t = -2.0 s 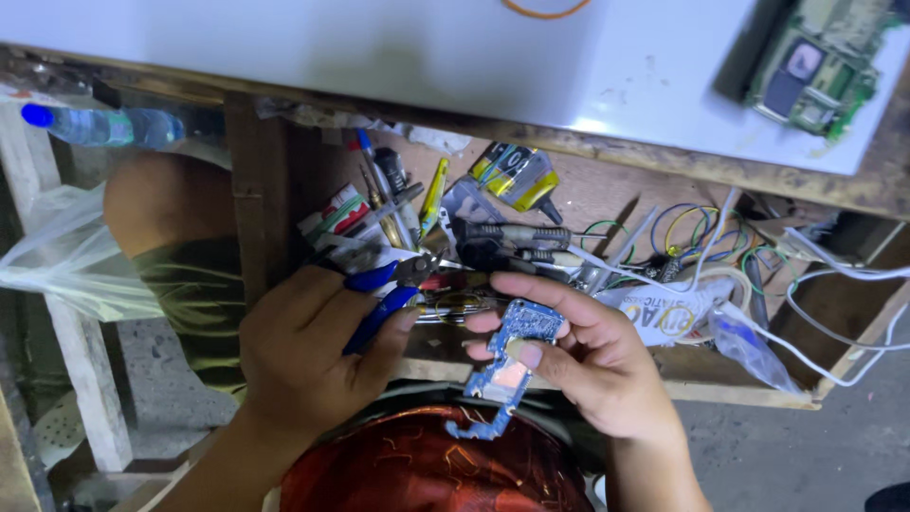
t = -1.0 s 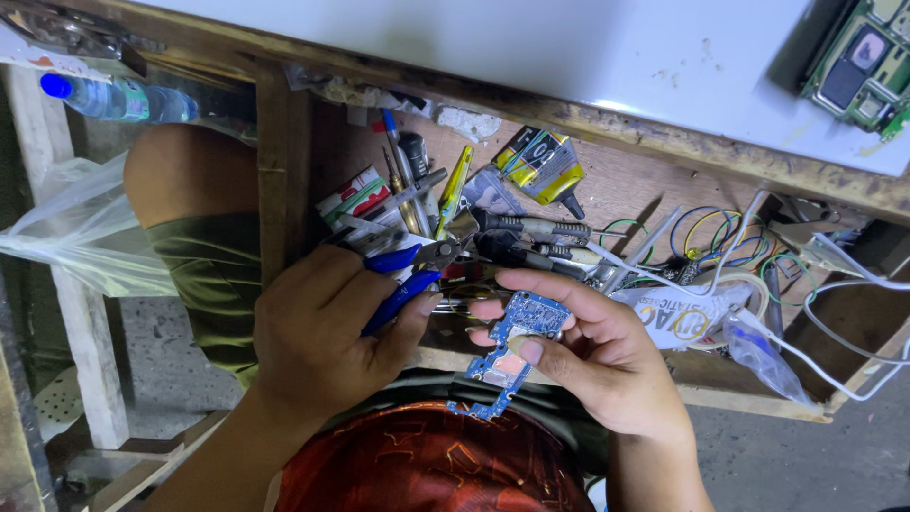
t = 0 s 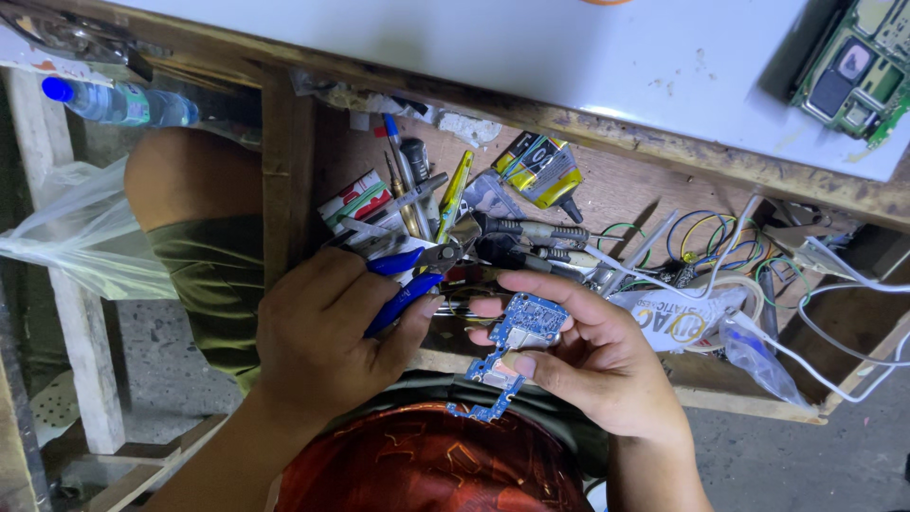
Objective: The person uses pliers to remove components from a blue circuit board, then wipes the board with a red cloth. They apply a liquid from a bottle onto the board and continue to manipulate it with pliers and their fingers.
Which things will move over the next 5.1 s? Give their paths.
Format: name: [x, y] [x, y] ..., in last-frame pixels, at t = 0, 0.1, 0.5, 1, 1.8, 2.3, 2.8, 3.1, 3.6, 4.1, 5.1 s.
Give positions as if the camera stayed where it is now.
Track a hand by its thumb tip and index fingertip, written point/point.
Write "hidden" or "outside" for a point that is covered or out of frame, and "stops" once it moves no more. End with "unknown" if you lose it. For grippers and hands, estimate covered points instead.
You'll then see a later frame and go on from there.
blue-handled cutting pliers: [409, 276] [409, 276] [407, 276] [407, 275] [406, 275] [407, 275] [406, 273] [406, 273] [408, 272] [408, 269] [396, 260]
left hand: [433, 300]/[406, 281] [432, 301]/[405, 283] [430, 299]/[397, 292] [432, 299]/[396, 295] [429, 300]/[395, 290] [430, 300]/[396, 292] [430, 299]/[394, 291] [430, 300]/[393, 293] [430, 295]/[393, 292] [430, 295]/[394, 286] [412, 288]/[388, 275]
right hand: [519, 365]/[507, 279] [520, 364]/[508, 278] [520, 362]/[508, 278] [522, 365]/[507, 278] [531, 370]/[506, 273] [531, 367]/[504, 273] [530, 362]/[504, 271] [528, 359]/[504, 270] [525, 355]/[506, 269] [525, 353]/[506, 267] [518, 345]/[508, 261]

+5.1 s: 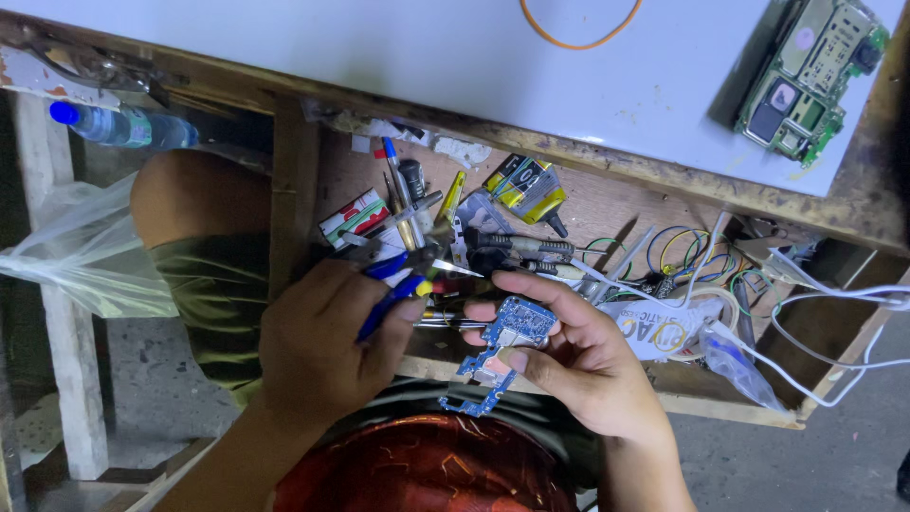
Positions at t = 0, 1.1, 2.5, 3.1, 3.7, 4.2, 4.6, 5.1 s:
blue circuit board: [500, 353] [501, 352] [503, 343] [508, 346] [511, 345] [526, 339] [529, 323] [529, 316]
blue-handled cutting pliers: [398, 277] [405, 280] [384, 275] [377, 281] [360, 269] [414, 286] stops
left hand: [412, 303]/[390, 291] [380, 301]/[383, 288] [393, 295]/[370, 213] [399, 300]/[351, 206] [325, 254]/[387, 258] [356, 234]/[349, 203] [319, 217]/[334, 194] [347, 205]/[339, 188]
right hand: [510, 358]/[501, 279] [515, 356]/[503, 281] [537, 351]/[516, 257] [549, 338]/[520, 259] [540, 318]/[517, 262] [560, 315]/[538, 260] [563, 302]/[538, 247] [564, 298]/[540, 239]

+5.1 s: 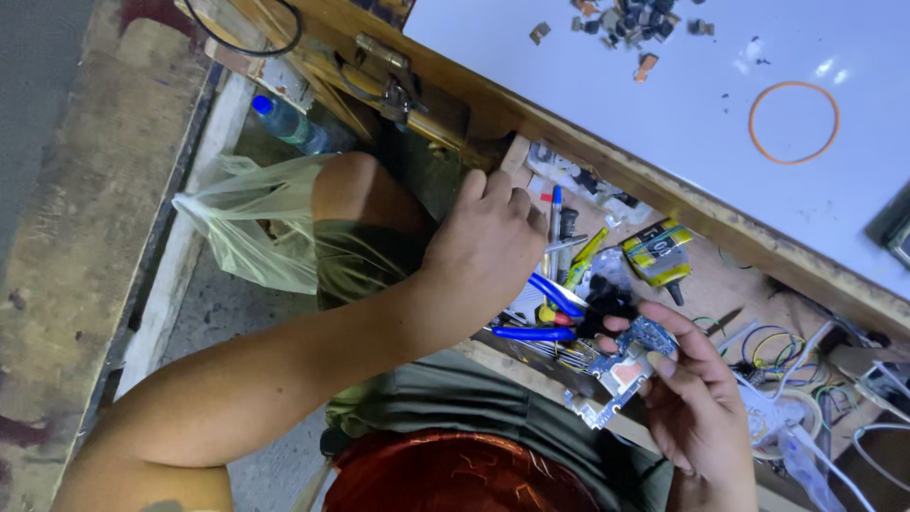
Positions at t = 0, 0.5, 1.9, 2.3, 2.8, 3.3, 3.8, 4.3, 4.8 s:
blue circuit board: [624, 371] [630, 373] [634, 363] [660, 353] [669, 347] [666, 348] [651, 352] stops
blue-handled cutting pliers: [555, 316] [555, 316] [556, 314] [563, 309] [571, 321] [571, 324] [566, 312] stops
left hand: [518, 241]/[512, 229] [412, 160]/[424, 146] [555, 352]/[550, 321] [562, 338]/[549, 312] [588, 346]/[582, 292] [600, 344]/[599, 309] [597, 329]/[596, 294] stops
right hand: [662, 361]/[645, 312] [667, 363]/[650, 315] [677, 350]/[673, 304] [692, 355]/[696, 308] [721, 350]/[713, 310] [728, 354]/[706, 317] [737, 366]/[691, 319] stops

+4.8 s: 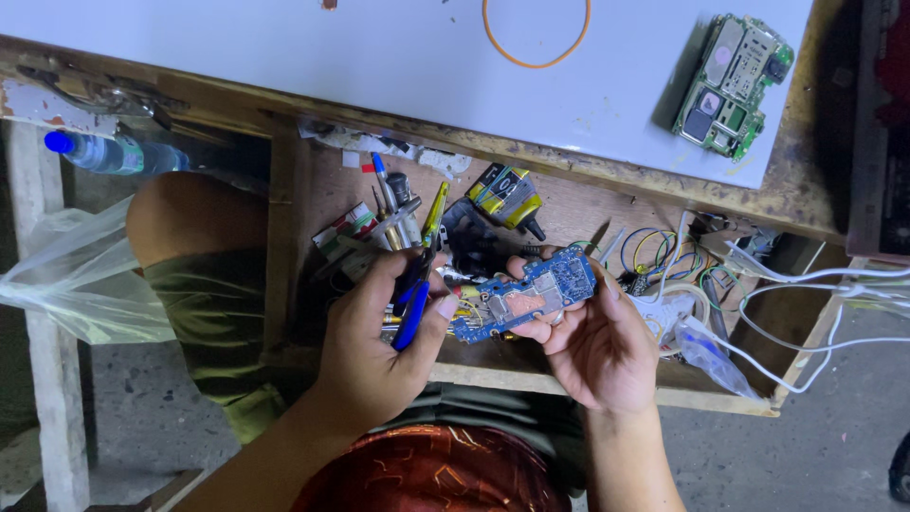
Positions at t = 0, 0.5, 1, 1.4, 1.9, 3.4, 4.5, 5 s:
blue circuit board: [528, 297] [532, 298] [536, 286] [538, 289] [539, 291] [514, 310] [508, 298] [547, 272]
blue-handled cutting pliers: [414, 292] [415, 292] [437, 341] [438, 338] [438, 339] [421, 311] [434, 304] [423, 261]
left hand: [448, 301]/[434, 263] [456, 312]/[434, 259] [478, 341]/[442, 290] [469, 336]/[443, 285] [458, 342]/[446, 285] [449, 319]/[432, 273] [460, 317]/[439, 265] [456, 299]/[405, 223]
right hand: [614, 286]/[558, 251] [620, 284]/[568, 248] [623, 280]/[572, 232] [627, 294]/[575, 242] [627, 296]/[573, 245] [597, 278]/[555, 281] [594, 273]/[541, 264] [592, 272]/[579, 254]

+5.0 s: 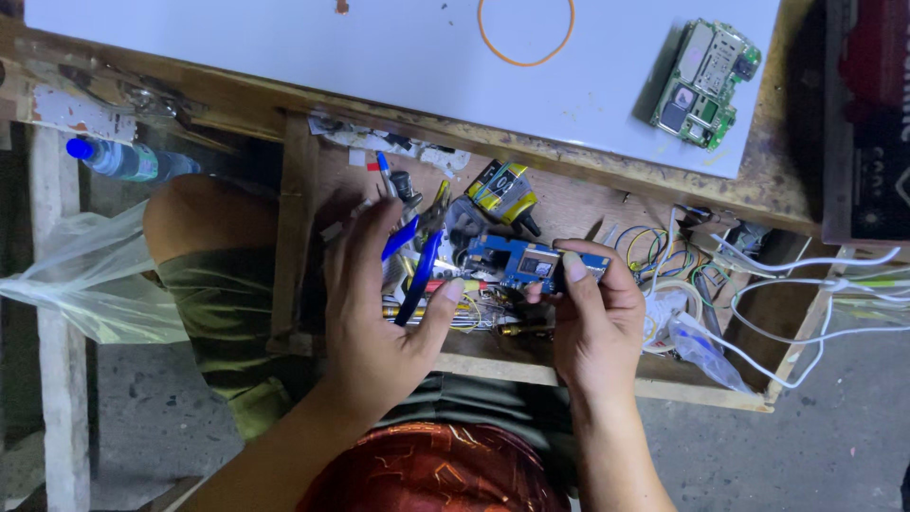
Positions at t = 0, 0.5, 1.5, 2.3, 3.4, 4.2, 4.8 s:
blue circuit board: [535, 265] [499, 289] [496, 290] [492, 290] [537, 261] [533, 264] [526, 266]
blue-handled cutting pliers: [417, 252] [411, 243] [411, 243] [411, 243] [411, 243] [411, 243] [406, 268]
left hand: [447, 284]/[399, 210] [494, 308]/[493, 260] [484, 299]/[486, 270] [484, 296]/[479, 273] [446, 195]/[443, 207] [442, 154]/[437, 179] [410, 189]/[433, 200]
right hand: [576, 263]/[564, 247] [547, 277]/[525, 264] [541, 277]/[521, 267] [535, 281]/[516, 266] [592, 253]/[570, 246] [590, 257]/[566, 251] [586, 261]/[559, 251]

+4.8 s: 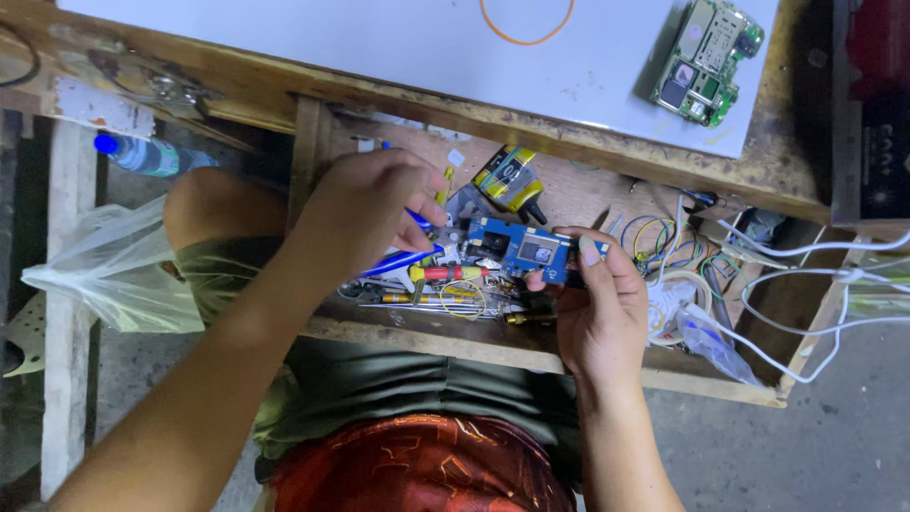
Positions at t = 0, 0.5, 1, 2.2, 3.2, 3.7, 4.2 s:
blue circuit board: [535, 250] [521, 261] [515, 260] [510, 243] [499, 241] stops
blue-handled cutting pliers: [415, 245] [390, 203] stops
left hand: [423, 167]/[445, 183] [491, 289]/[481, 217] [488, 292]/[484, 224] [478, 272]/[447, 191] [469, 266]/[444, 182] [467, 267]/[445, 183] [463, 264]/[437, 184]
right hand: [594, 246]/[568, 236] [575, 246]/[547, 241] [570, 249]/[545, 242] [560, 260]/[540, 249] [569, 255]/[530, 255] [589, 255]/[538, 249] [555, 261]/[521, 261]

